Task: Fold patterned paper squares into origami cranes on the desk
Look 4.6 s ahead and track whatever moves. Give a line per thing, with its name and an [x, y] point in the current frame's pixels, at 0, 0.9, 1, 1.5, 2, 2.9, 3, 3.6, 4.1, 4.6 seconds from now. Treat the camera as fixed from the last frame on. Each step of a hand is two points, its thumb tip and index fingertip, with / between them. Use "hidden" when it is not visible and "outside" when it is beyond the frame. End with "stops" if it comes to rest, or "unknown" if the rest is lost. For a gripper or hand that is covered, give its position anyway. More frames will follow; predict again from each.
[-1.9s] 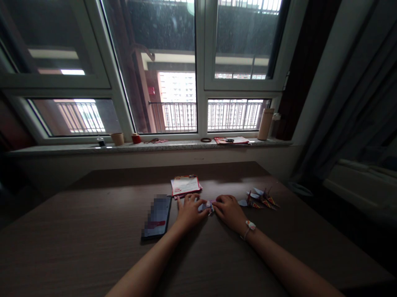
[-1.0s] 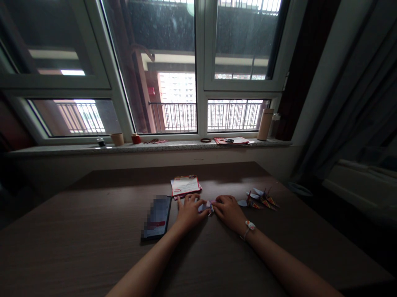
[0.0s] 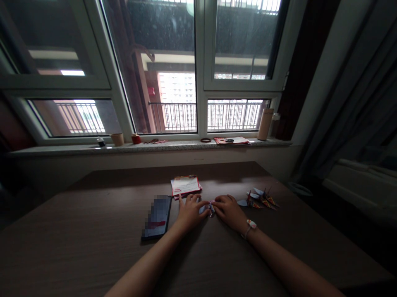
right hand: [215, 207]/[210, 204] [221, 199]/[221, 201] [223, 198]/[223, 201] [222, 201]/[218, 198] [220, 199]/[220, 201] [217, 205]/[220, 201] [216, 206]/[220, 201] [215, 209]/[219, 201] [212, 213]/[219, 201] [210, 213]/[216, 203]

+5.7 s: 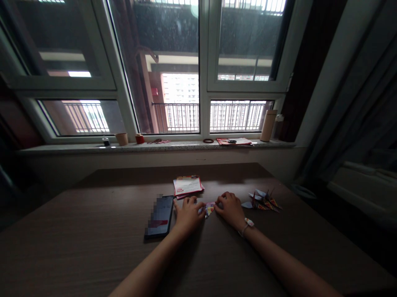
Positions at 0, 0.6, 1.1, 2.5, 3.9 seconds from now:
right hand: [215, 205]/[217, 204] [208, 214]/[217, 203] [213, 210]/[217, 203] [219, 200]/[217, 199] [220, 201]/[223, 202]

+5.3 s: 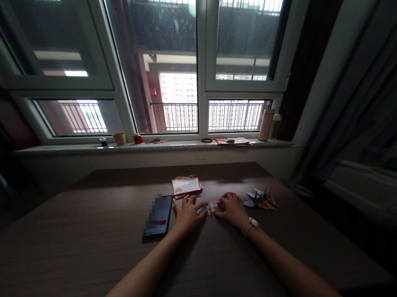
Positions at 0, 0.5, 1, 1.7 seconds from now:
right hand: [215, 211]/[219, 204] [213, 214]/[219, 204] [213, 212]/[218, 204] [218, 201]/[220, 199]

